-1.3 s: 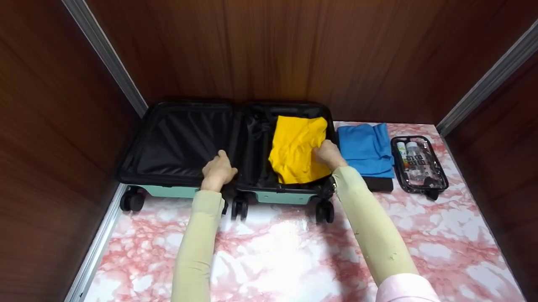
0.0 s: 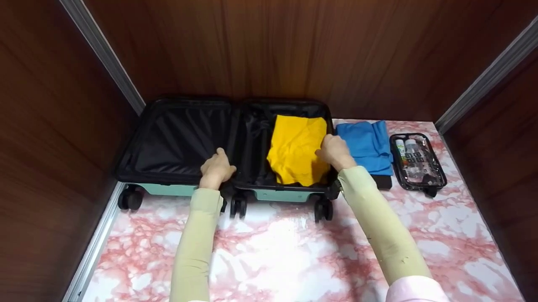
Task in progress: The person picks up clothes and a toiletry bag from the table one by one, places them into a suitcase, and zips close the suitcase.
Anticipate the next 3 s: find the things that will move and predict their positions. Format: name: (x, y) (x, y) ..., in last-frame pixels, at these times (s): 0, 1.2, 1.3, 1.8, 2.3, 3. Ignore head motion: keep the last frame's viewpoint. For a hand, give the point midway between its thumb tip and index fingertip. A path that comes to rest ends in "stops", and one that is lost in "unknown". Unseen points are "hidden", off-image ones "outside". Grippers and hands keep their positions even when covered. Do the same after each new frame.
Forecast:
right hand: (325, 148) (310, 155) (311, 152) (318, 137) (331, 126) (356, 122)

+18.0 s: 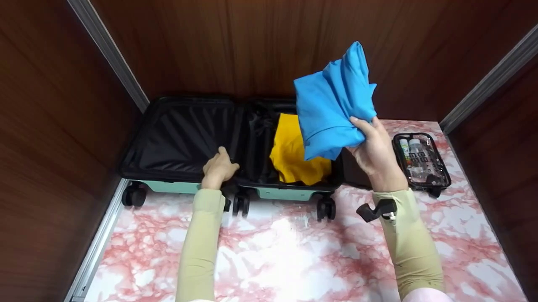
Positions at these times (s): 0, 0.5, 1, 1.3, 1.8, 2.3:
blue folded shirt: (334, 104) (328, 111) (317, 124) (313, 129) (307, 133) (301, 146)
right hand: (356, 107) (349, 112) (337, 121) (331, 125) (325, 129) (322, 139)

